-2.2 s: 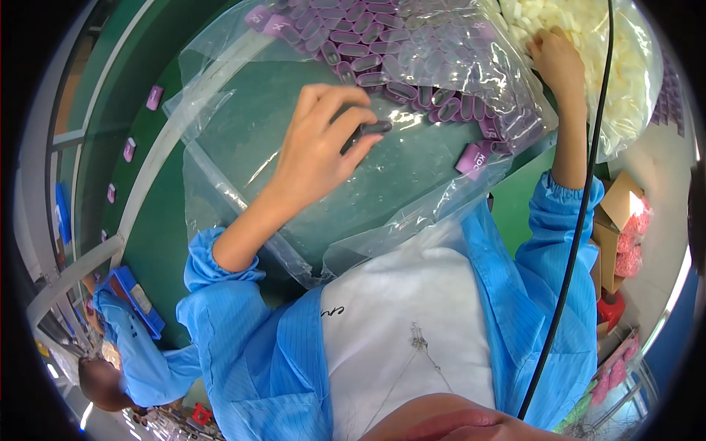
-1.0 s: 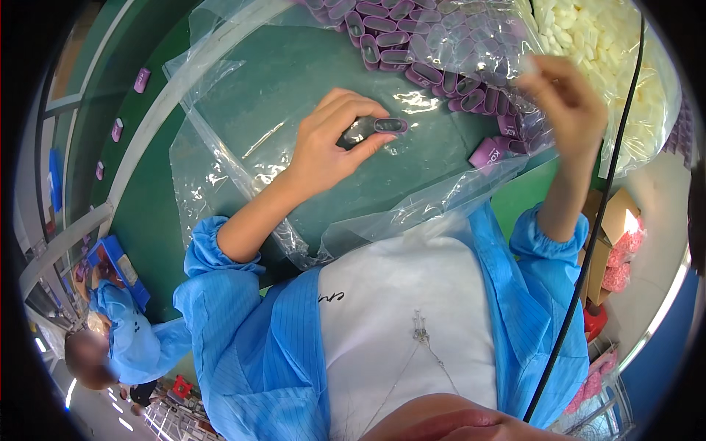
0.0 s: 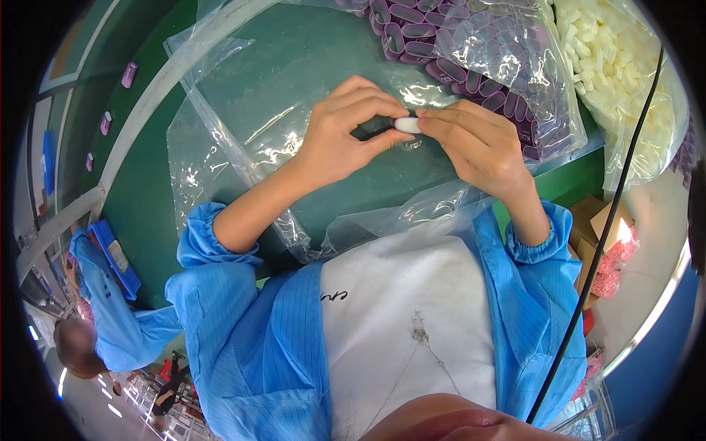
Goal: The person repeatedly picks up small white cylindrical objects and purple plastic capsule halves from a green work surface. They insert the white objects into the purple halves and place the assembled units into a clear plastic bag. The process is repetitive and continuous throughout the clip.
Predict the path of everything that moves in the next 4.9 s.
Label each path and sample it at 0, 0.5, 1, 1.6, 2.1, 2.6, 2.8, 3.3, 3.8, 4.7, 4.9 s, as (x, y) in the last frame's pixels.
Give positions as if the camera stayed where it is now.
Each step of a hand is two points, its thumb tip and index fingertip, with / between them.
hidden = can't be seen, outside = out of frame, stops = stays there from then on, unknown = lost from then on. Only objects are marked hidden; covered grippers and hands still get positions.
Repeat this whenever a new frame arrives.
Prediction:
purple plastic shell: (397, 125) (409, 130) (159, 33) (96, 116) stops
purple plastic shell: hidden hidden (376, 42) (370, 38) (393, 118) (395, 122) (403, 123) (403, 126) (404, 129) (160, 20) (156, 35)
white foam insert: hidden hidden hidden (542, 56) (410, 118) (404, 121) (414, 122) (410, 124) (408, 125) hidden hidden
left hand: (406, 139)/(405, 115) (398, 133)/(397, 111) (151, 31)/(155, 20) (391, 58)/(376, 33) (403, 127)/(408, 106) (403, 134)/(406, 110) (406, 136)/(410, 112) (407, 136)/(410, 112) (403, 138)/(412, 114) (160, 14)/outside (156, 24)/(154, 13)
right hand: (435, 138)/(426, 121) (443, 142)/(439, 114) (580, 45)/(583, 42) (545, 66)/(551, 60) (431, 133)/(422, 116) (433, 136)/(416, 116) (442, 136)/(428, 116) (441, 143)/(433, 124) (426, 142)/(422, 128) (598, 76)/(598, 69) (580, 62)/(580, 57)

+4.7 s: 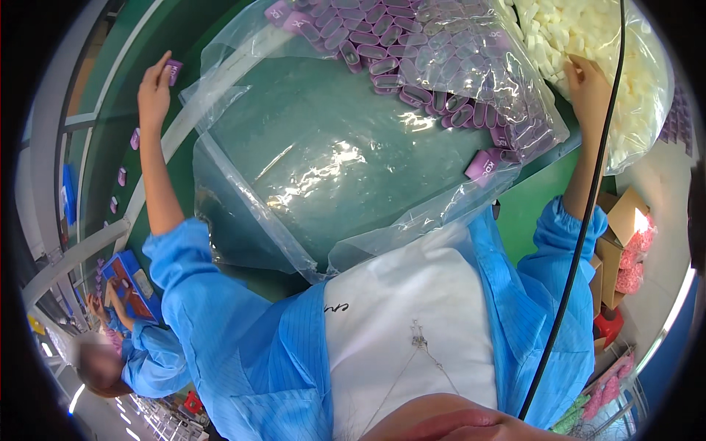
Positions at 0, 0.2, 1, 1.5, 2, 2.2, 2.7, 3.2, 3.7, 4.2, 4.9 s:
purple plastic shell: (173, 73) (171, 86) (157, 130) stops
purple plastic shell: hidden hidden (400, 141) (377, 147) (383, 150) (385, 150) (384, 149) (388, 152) (389, 152) (178, 78) (154, 130)
white foam insert: hidden hidden (444, 136) (390, 148) (400, 150) (402, 150) (399, 150) (403, 154) (400, 154) hidden hidden
left hand: (172, 67)/(175, 53) (170, 76)/(167, 65) (392, 154)/(391, 130) (393, 158)/(389, 130) (397, 159)/(395, 134) (398, 159)/(397, 137) (396, 160)/(396, 138) (397, 163)/(396, 141) (397, 162)/(396, 144) (177, 79)/(177, 67) (416, 115)/(416, 99)
right hand: (570, 63)/(570, 56) (553, 54)/(553, 50) (455, 145)/(456, 132) (402, 157)/(397, 146) (425, 158)/(415, 143) (418, 160)/(415, 145) (417, 163)/(411, 144) (423, 169)/(419, 153) (419, 168)/(411, 153) (576, 73)/(578, 67) (534, 55)/(539, 51)

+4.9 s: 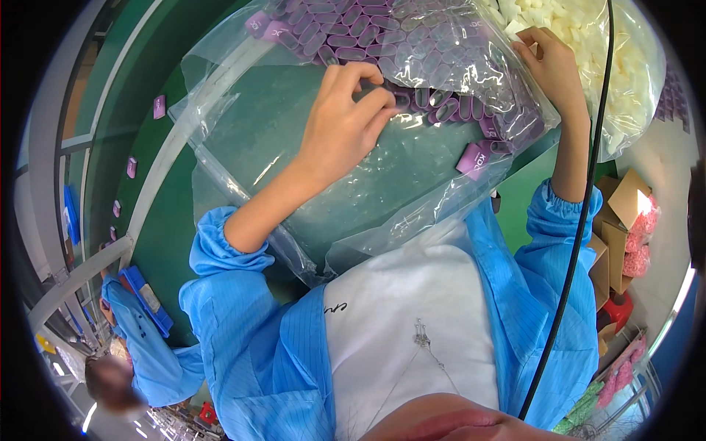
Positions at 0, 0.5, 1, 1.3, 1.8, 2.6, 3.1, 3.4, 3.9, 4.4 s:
purple plastic shell: (397, 101) (381, 148) (384, 149) (383, 148) (391, 153) (394, 154) (397, 156) (399, 157) (399, 154) (377, 119)
white foam insert: (515, 30) (384, 147) (377, 149) (377, 147) (385, 151) (387, 153) stops
left hand: (391, 118)/(388, 102) (385, 157)/(374, 123) (384, 158)/(378, 128) (386, 156)/(378, 131) (389, 160)/(378, 144) (392, 164)/(377, 151) (393, 165)/(380, 150) (393, 164)/(378, 150) (394, 165)/(381, 153) (355, 121)/(358, 101)
right hand: (516, 43)/(523, 38) (401, 155)/(394, 143) (391, 157)/(386, 148) (393, 157)/(386, 147) (416, 167)/(397, 146) (412, 166)/(406, 153) (419, 172)/(419, 162) (419, 171)/(421, 164) (418, 172)/(415, 161) (401, 158)/(399, 139)

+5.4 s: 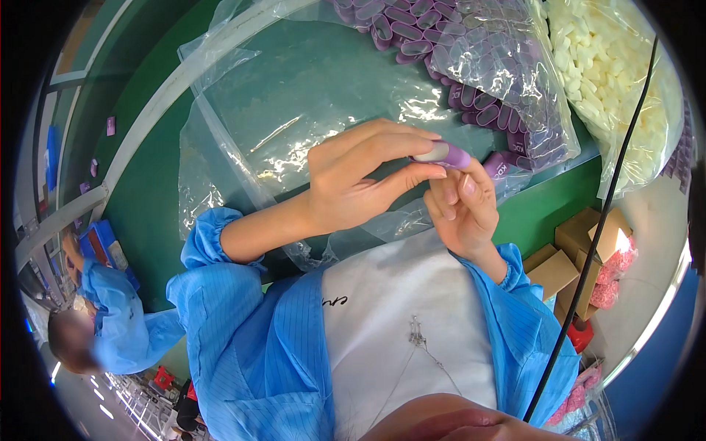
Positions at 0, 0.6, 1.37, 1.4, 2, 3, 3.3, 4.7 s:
purple plastic shell: (448, 157) (446, 151) (446, 156) (447, 158) (445, 146) (190, 81) (139, 82) (139, 82)
purple plastic shell: hidden hidden hidden hidden hidden (404, 51) (404, 51) (398, 133)
white foam insert: hidden hidden hidden hidden hidden hidden (565, 81) (410, 133)
left hand: (432, 172)/(430, 138) (434, 169)/(411, 152) (431, 178)/(442, 134) (430, 179)/(438, 134) (426, 167)/(424, 138) (192, 14)/outside (413, 73)/(404, 50) (397, 142)/(403, 123)
right hand: (471, 177)/(437, 152) (470, 153)/(433, 162) (456, 162)/(418, 158) (457, 161)/(418, 158) (450, 154)/(418, 139) (568, 71)/(575, 65) (556, 93)/(560, 82) (439, 146)/(426, 125)

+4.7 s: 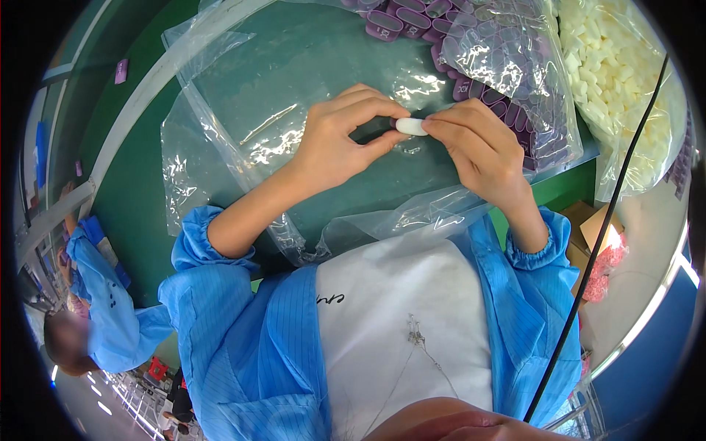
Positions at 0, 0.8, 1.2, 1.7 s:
purple plastic shell: (396, 125) (398, 129) (410, 126) (402, 123)
left hand: (396, 135)/(404, 115) (397, 137)/(402, 118) (400, 140)/(402, 126) (389, 138)/(396, 128)

